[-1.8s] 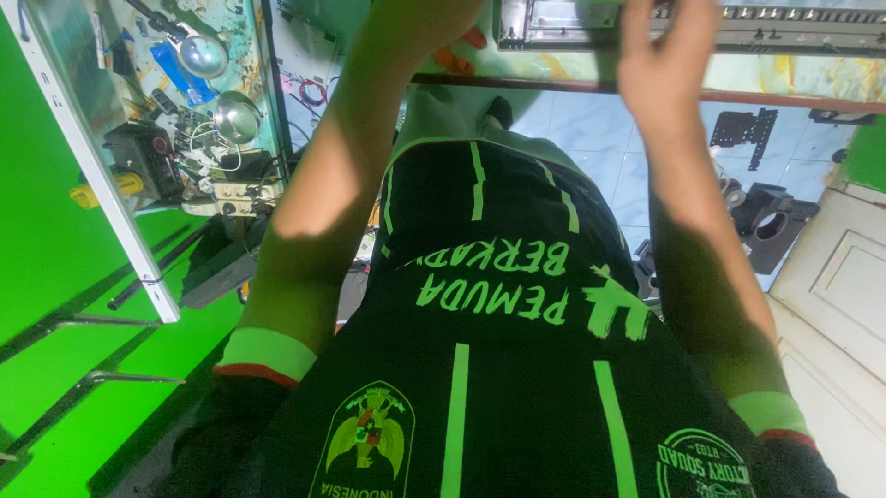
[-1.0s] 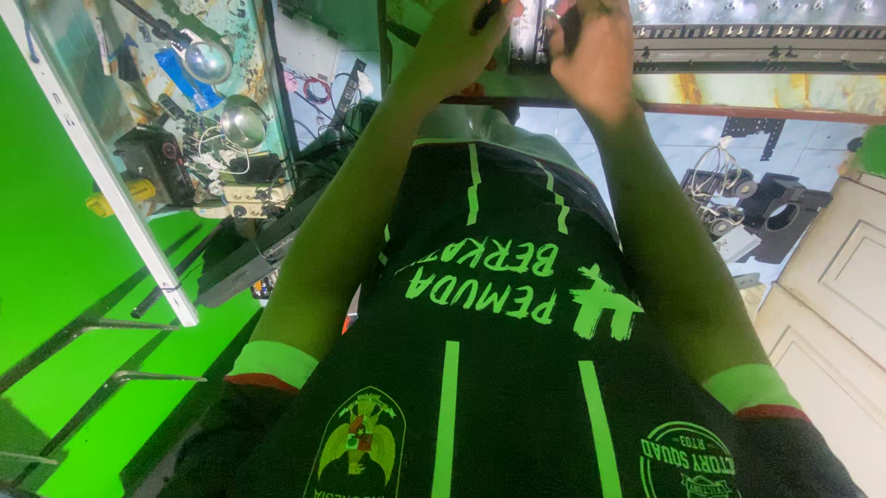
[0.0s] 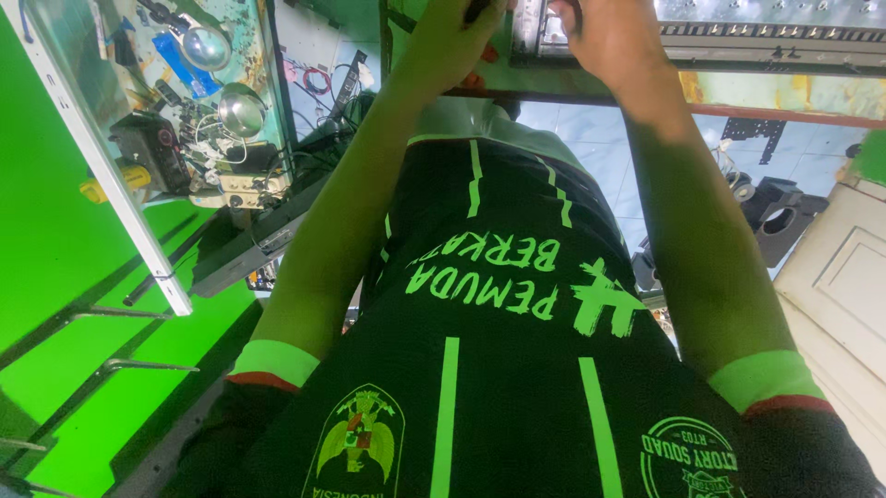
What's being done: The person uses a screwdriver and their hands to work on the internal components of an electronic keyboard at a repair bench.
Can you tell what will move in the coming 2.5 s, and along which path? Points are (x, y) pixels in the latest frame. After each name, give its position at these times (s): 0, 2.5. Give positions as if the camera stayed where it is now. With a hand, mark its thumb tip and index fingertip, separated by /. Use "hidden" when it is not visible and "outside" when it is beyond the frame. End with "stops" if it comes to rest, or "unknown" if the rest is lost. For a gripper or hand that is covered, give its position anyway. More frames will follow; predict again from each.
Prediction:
orange and black screwdriver: (475, 10) (616, 129)
right hand: (563, 7)/outside (581, 72)/(573, 58)

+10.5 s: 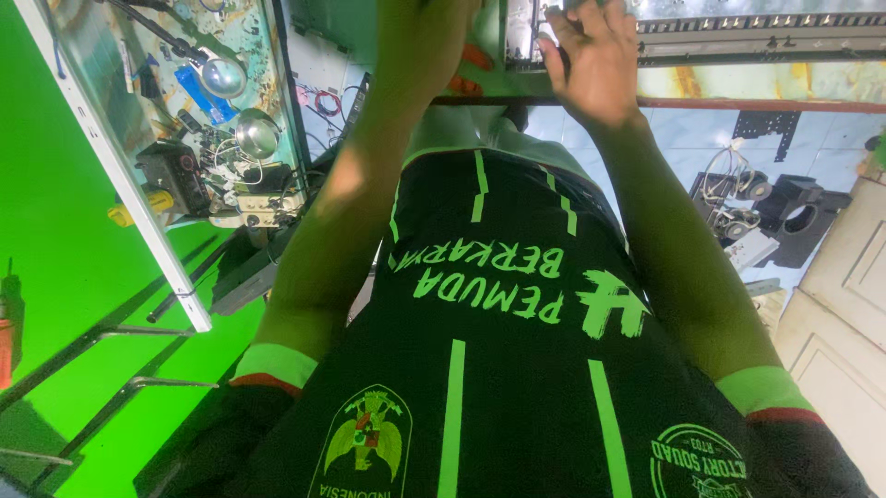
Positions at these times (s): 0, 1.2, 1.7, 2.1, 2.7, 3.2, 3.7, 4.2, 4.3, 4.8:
orange and black screwdriver: hidden (411, 18) (417, 49) (445, 21) (451, 16) (449, 25) (451, 21) (453, 18) (454, 16) (462, 19)
left hand: outside/(478, 5) (430, 40)/(431, 46) (431, 61)/(429, 65) (452, 40)/(454, 35) (454, 35)/(455, 27) (455, 43)/(457, 36) (456, 41)/(456, 38) (455, 41)/(465, 29) (456, 40)/(467, 28) (451, 10)/(468, 45)
right hand: (553, 49)/(556, 21) (548, 34)/(550, 42) (515, 50)/(517, 43) (492, 35)/(500, 17) (495, 26)/(515, 35) (509, 30)/(515, 37) (507, 17)/(513, 38) (489, 24)/(508, 19) (490, 28)/(509, 15) (491, 18)/(500, 10)

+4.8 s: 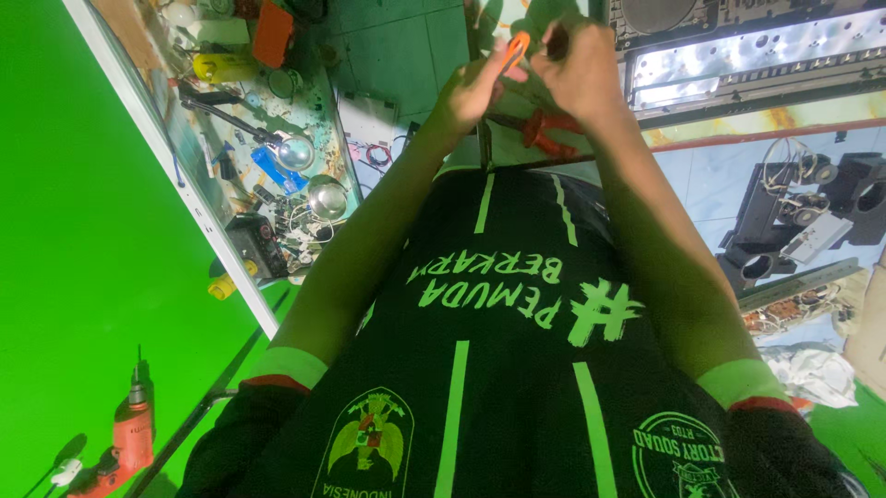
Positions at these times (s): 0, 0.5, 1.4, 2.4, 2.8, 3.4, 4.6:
orange and black screwdriver: (511, 55) (529, 118) (538, 134) (546, 148) (543, 120) (532, 74) (540, 52)
left hand: (501, 49)/(517, 77) (517, 103)/(532, 93) (526, 101)/(532, 90) (540, 120)/(541, 108) (529, 98)/(530, 91) (518, 60)/(536, 93) (554, 67)/(541, 55)
right hand: (540, 49)/(548, 41) (541, 88)/(538, 77) (549, 93)/(548, 80) (566, 117)/(558, 112) (544, 105)/(540, 98) (563, 77)/(563, 81) (558, 62)/(567, 70)

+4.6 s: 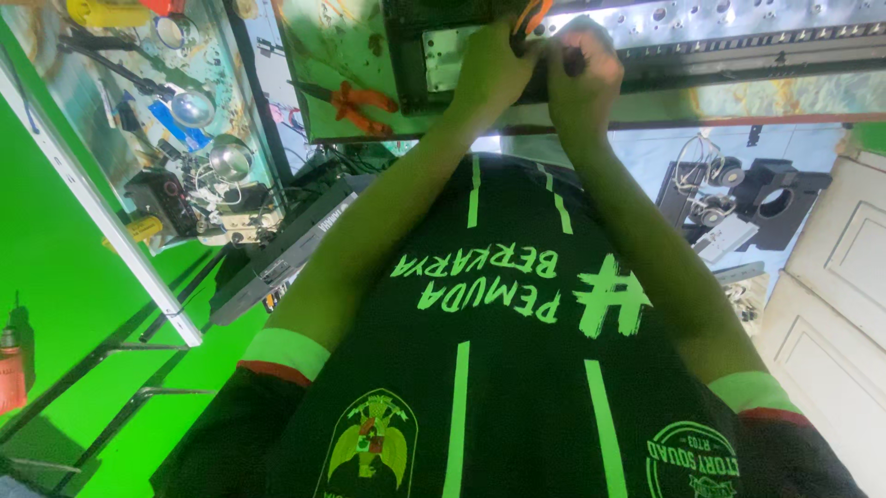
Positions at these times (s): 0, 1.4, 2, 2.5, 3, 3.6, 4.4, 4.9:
orange and black screwdriver: (527, 24) (516, 21) (519, 20) (512, 23) (511, 31) (487, 31) (485, 34) (483, 38)
left hand: (541, 43)/(527, 28) (530, 29)/(517, 12) (527, 29)/(516, 13) (530, 31)/(513, 17) (529, 32)/(510, 31) (515, 17)/(497, 37) (510, 19)/(496, 46) (509, 24)/(492, 37)
right hand: (552, 39)/(560, 49) (544, 70)/(537, 32) (546, 70)/(538, 29) (546, 77)/(543, 42) (553, 72)/(546, 39) (565, 67)/(553, 31) (572, 54)/(566, 31) unknown

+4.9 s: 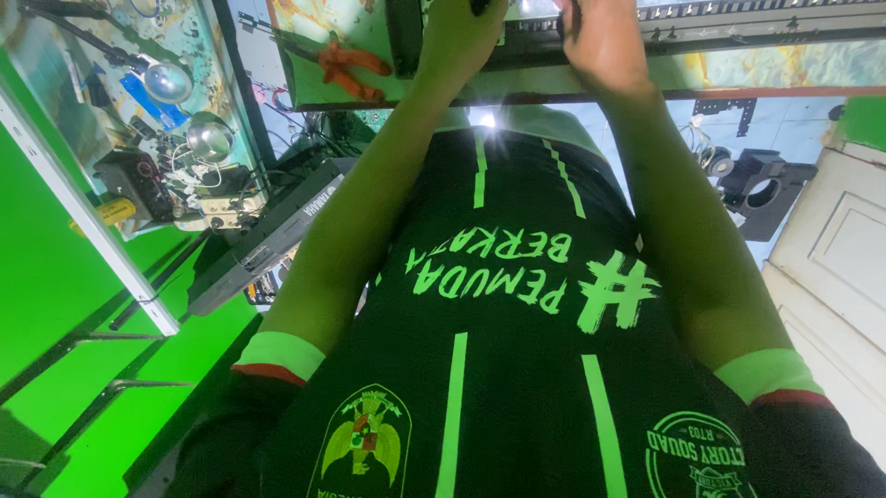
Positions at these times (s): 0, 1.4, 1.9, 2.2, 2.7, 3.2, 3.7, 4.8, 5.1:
orange and black screwdriver: (479, 6) (475, 3) (473, 1) (529, 8) (544, 46) (579, 43) (644, 35) (654, 114) (643, 117)
left hand: outside/(488, 5) outside/(489, 14) outside/(491, 1) (530, 36)/(523, 10) (524, 74)/(514, 61) (482, 72)/(489, 58) (473, 68)/(476, 55) outside outside

